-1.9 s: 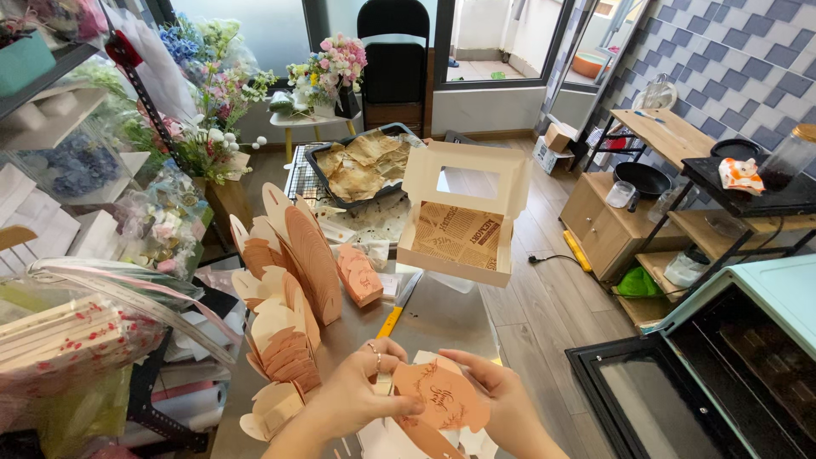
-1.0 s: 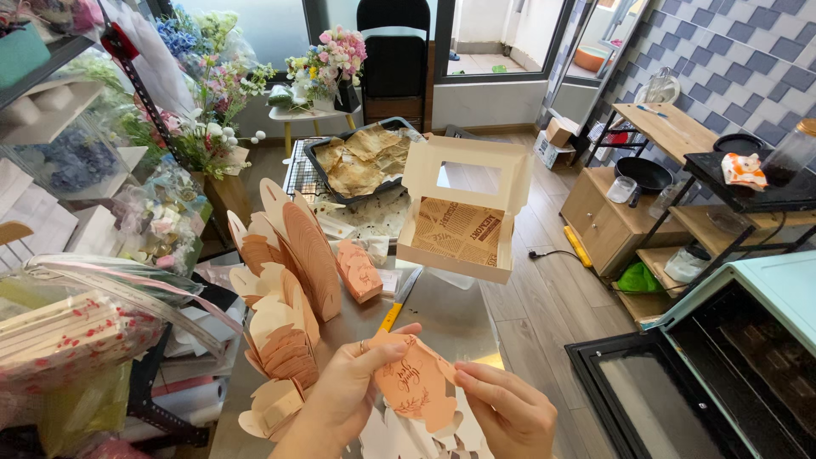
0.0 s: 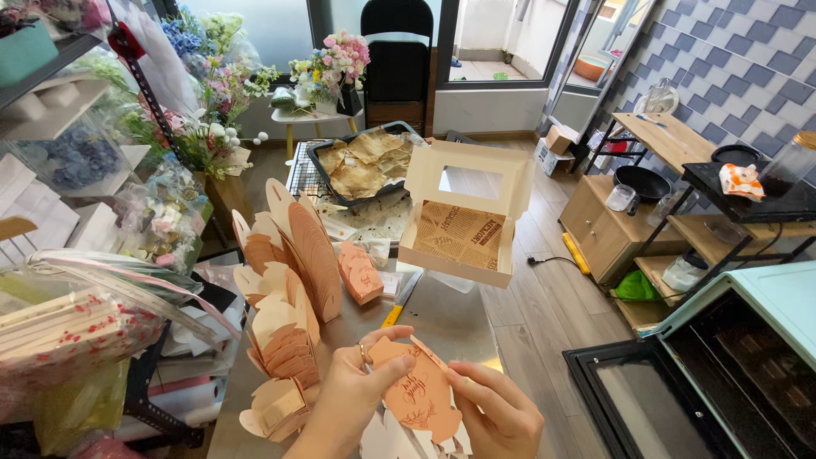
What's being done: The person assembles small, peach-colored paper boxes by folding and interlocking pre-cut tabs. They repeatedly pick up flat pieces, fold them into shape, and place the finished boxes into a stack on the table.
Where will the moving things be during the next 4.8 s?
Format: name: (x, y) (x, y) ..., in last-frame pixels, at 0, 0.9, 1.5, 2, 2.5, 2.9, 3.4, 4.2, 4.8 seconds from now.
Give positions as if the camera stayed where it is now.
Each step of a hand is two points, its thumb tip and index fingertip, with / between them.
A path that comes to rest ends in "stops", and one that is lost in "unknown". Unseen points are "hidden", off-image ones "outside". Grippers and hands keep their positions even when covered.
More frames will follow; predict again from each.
peach paper favor box: (416, 386) (403, 428) (405, 428) (410, 430) (399, 415) (356, 407) (272, 416) (273, 405) (274, 397)
left hand: (408, 362)/(411, 337) (410, 421)/(403, 398) (405, 385)/(400, 373) (401, 393)/(407, 398) (412, 423)/(387, 404) (321, 380)/(312, 386) (308, 443)/(240, 395) (284, 390)/(269, 383) (369, 443)/(363, 444)
right hand: (456, 388)/(452, 373) (420, 420)/(423, 386) (431, 414)/(446, 409) (423, 398)/(418, 388) (407, 402)/(401, 384) (353, 433)/(366, 363) (288, 411)/(273, 402) (278, 427)/(275, 420) (455, 431)/(474, 378)

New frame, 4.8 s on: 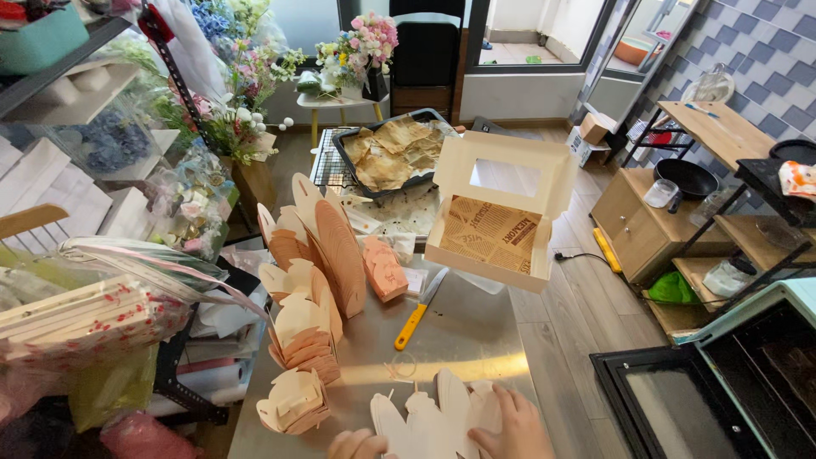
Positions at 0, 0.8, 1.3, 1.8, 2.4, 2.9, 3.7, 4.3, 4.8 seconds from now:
peach paper favor box: (436, 421) (445, 410) (435, 402) (433, 397) (433, 410) (447, 438) (338, 401) outside outside
left hand: (386, 443)/(380, 444) (425, 422)/(422, 417) (415, 406)/(392, 368) (417, 379)/(423, 375) (413, 394)/(425, 391) (429, 424)/(438, 401) (402, 403)/(389, 378) outside outside
right hand: (474, 437)/(496, 384) (469, 403)/(478, 368) (461, 396)/(461, 375) (447, 402)/(468, 344) (458, 412)/(454, 388) (454, 429)/(449, 416) (406, 378)/(407, 371) outside outside

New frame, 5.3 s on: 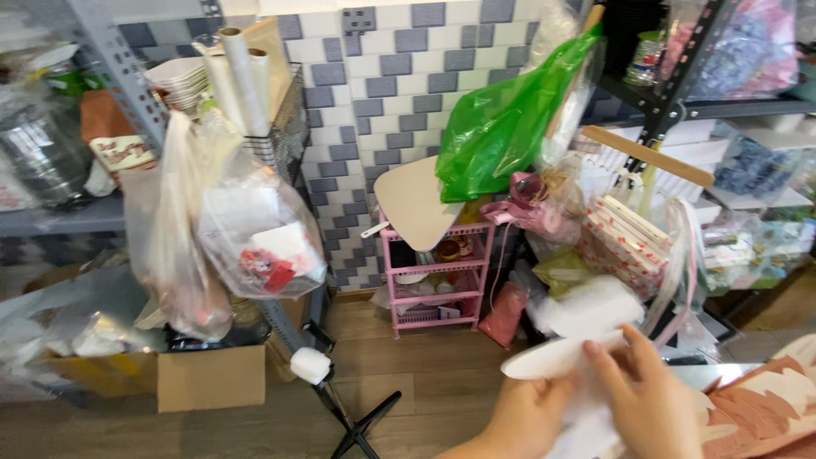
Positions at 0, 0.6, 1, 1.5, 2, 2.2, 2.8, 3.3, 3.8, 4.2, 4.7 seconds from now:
peach paper favor box: (580, 363) (630, 431) outside (592, 405) (495, 325) (516, 324) outside outside outside outside outside
left hand: (570, 371)/(579, 354) (618, 423)/(641, 437) outside (579, 372)/(606, 374) (437, 309)/(463, 301) (418, 305)/(460, 281) outside outside outside outside outside
right hand: (592, 356)/(613, 337) outside outside (620, 389)/(613, 340) (551, 302)/(556, 264) (577, 342)/(574, 344) outside outside outside outside outside

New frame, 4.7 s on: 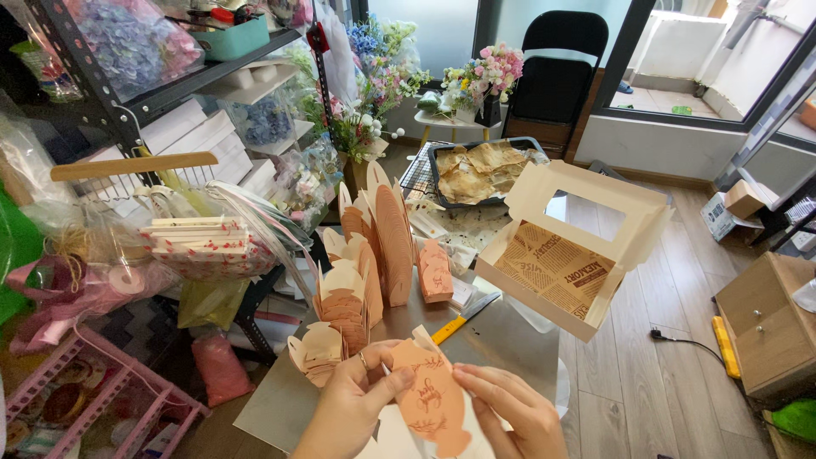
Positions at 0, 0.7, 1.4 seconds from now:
peach paper favor box: (428, 393) (425, 437) (421, 421)
left hand: (409, 376)/(414, 361) (426, 425)/(421, 386) (428, 407)/(409, 391)
right hand: (477, 394)/(467, 365) (441, 422)/(468, 417) (445, 394)/(431, 374)

